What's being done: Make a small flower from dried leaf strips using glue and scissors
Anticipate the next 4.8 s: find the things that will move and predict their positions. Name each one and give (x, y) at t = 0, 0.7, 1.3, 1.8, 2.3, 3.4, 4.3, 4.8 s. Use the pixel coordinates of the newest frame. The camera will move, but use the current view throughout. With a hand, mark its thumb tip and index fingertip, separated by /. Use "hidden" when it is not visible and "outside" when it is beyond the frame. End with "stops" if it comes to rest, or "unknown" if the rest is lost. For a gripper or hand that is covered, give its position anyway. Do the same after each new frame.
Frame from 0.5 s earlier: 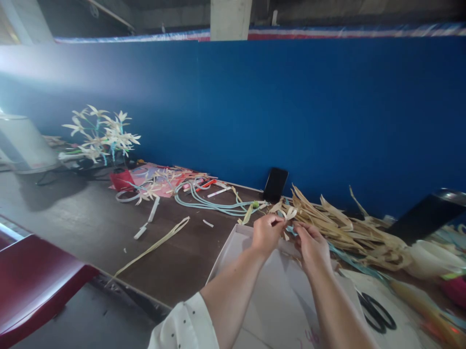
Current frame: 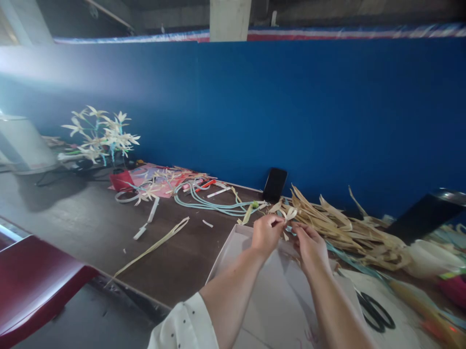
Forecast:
left hand: (284, 223)/(286, 223) (287, 220)/(284, 222) (291, 223)/(286, 224) (293, 225)/(288, 227) (288, 225)/(286, 226) (287, 226)/(286, 227) (286, 225)/(286, 227) (285, 223)/(284, 224)
right hand: (292, 224)/(292, 224) (292, 224)/(292, 224) (296, 220)/(295, 222) (292, 222)/(293, 222) (291, 222)/(292, 222) (291, 222)/(294, 224) (290, 222)/(293, 225) (306, 221)/(308, 218)

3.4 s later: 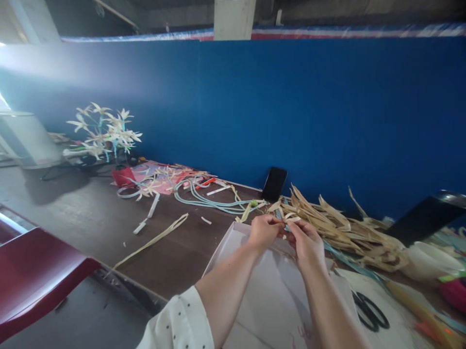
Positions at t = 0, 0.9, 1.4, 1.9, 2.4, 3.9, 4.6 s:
left hand: (285, 224)/(284, 226) (284, 223)/(283, 225) (282, 221)/(281, 223) (282, 222)/(282, 225) (281, 221)/(280, 223) (292, 226)/(288, 226) (282, 215)/(278, 217)
right hand: (288, 220)/(291, 223) (287, 220)/(290, 223) (303, 219)/(306, 217) (303, 251)/(308, 251) (290, 242)/(292, 247) (291, 232)/(293, 230) (301, 225)/(300, 228)

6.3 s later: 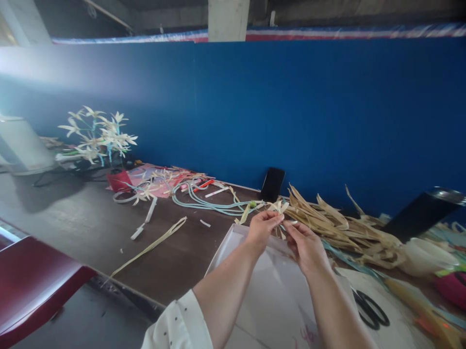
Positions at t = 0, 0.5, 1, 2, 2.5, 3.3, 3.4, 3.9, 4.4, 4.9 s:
left hand: (284, 216)/(281, 218) (282, 213)/(283, 215) (284, 216)/(282, 216) (284, 215)/(281, 216) (282, 215)/(280, 215) (289, 221)/(289, 221) stops
right hand: (285, 222)/(285, 225) (290, 222)/(290, 223) (287, 222)/(286, 225) (287, 222)/(286, 225) (296, 219)/(294, 219) stops

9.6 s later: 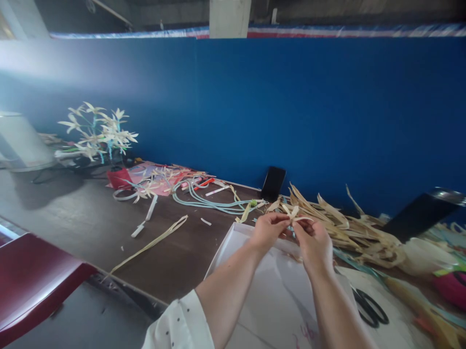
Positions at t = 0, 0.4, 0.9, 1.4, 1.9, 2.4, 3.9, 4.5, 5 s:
small dried-leaf flower: (291, 213) (291, 213) (290, 213) (289, 213) (288, 213) (286, 213) (281, 220) stops
left hand: (292, 220)/(290, 218) (292, 219)/(290, 218) (290, 219)/(289, 218) (292, 221)/(291, 221) (292, 219)/(289, 221) (292, 218)/(288, 221) (283, 223)/(284, 225) stops
right hand: (293, 220)/(298, 216) (293, 220)/(296, 216) (294, 218)/(294, 220) (296, 219)/(296, 218) (295, 219)/(295, 220) (303, 217)/(302, 219) (295, 248)/(292, 244) (291, 247)/(289, 247) (292, 249)/(289, 247)

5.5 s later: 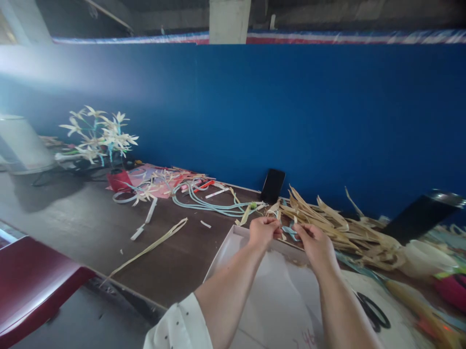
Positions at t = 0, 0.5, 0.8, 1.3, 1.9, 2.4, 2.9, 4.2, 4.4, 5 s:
small dried-leaf flower: (277, 216) (280, 215) (281, 216) (287, 219) (285, 217) (285, 217) (286, 217) (287, 218) stops
left hand: (281, 220)/(280, 222) (284, 220)/(282, 221) (286, 219)/(284, 222) (293, 222)/(289, 224) (290, 221)/(288, 223) (289, 222)/(287, 223) (291, 221)/(287, 223) (293, 222)/(289, 224) stops
right hand: (294, 224)/(294, 227) (293, 224)/(295, 223) (293, 224)/(296, 224) (292, 224)/(295, 228) (293, 224)/(299, 227) (293, 224)/(301, 229) (293, 224)/(300, 230) (300, 223)/(303, 223) stops

